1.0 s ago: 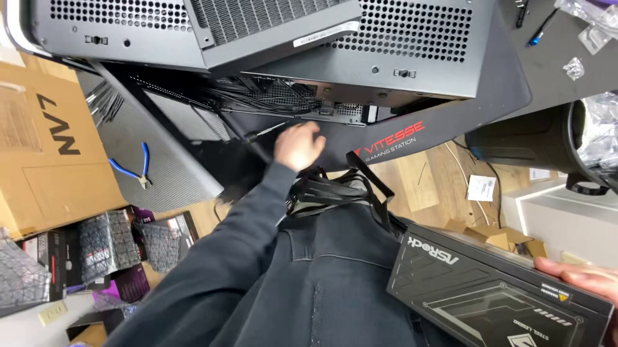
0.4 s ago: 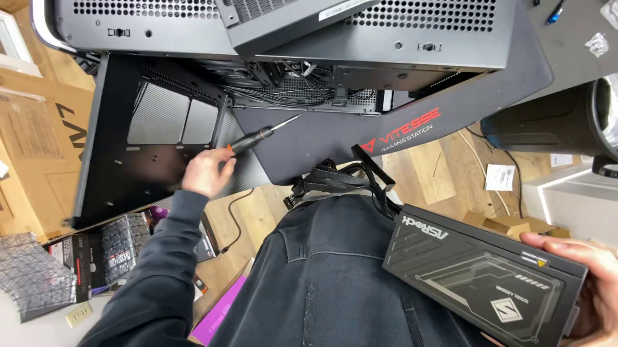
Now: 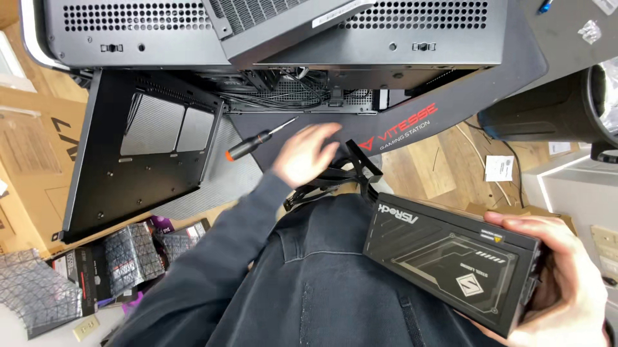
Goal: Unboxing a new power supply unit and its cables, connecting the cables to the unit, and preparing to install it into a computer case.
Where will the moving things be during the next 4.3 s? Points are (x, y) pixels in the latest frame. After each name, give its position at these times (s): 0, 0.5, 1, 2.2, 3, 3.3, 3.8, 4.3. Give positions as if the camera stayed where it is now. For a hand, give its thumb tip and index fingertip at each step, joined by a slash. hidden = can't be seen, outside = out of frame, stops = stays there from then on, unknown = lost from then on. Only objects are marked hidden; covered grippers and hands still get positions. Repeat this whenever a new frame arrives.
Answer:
black ASRock power supply with attached cables: (450, 262) (450, 252) (447, 242) (375, 179) (357, 121) (353, 104) (355, 102) (358, 103)
left hand: (333, 145)/(335, 127) (328, 117)/(337, 102) (318, 87)/(303, 107) (343, 200)/(360, 147) (333, 133)/(350, 94) (345, 113)/(347, 95) (348, 114)/(353, 96) (354, 113)/(360, 96)
right hand: (465, 309)/(510, 225) (453, 296)/(510, 227) (445, 288)/(507, 218) (380, 206)/(401, 146) (365, 125)/(369, 113) (365, 122)/(370, 107) (371, 127)/(372, 111) (350, 116)/(356, 104)

